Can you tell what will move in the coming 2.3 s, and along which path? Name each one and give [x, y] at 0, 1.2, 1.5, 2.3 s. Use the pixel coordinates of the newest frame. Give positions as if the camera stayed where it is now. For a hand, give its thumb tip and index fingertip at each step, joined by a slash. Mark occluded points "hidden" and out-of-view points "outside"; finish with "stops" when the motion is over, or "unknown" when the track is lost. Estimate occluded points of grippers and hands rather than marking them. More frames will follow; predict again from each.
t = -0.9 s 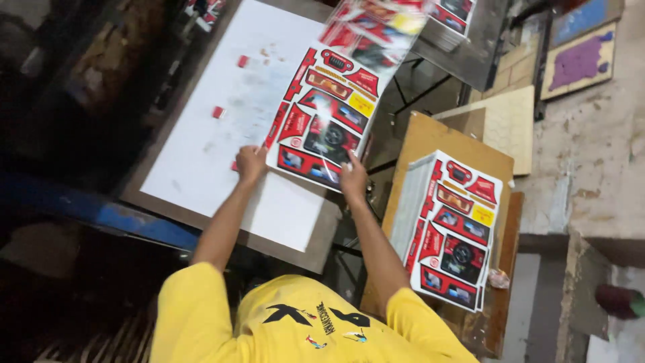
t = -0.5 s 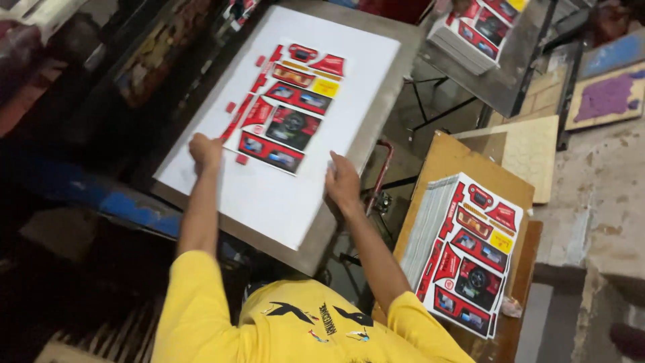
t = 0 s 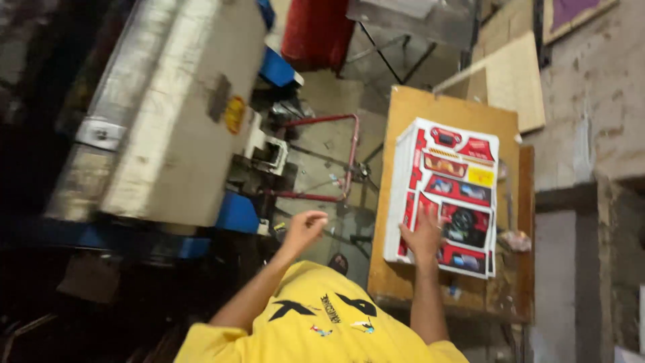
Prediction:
red printed sticker sheet: [450, 197] [353, 145] [256, 95] [142, 67]
left hand: [324, 221]/[326, 218] [322, 186]/[326, 188] [209, 137]/[208, 148] [193, 190]/[204, 191]
right hand: [400, 224]/[422, 204] [393, 197]/[390, 180] [291, 138]/[295, 118] [385, 204]/[399, 185]

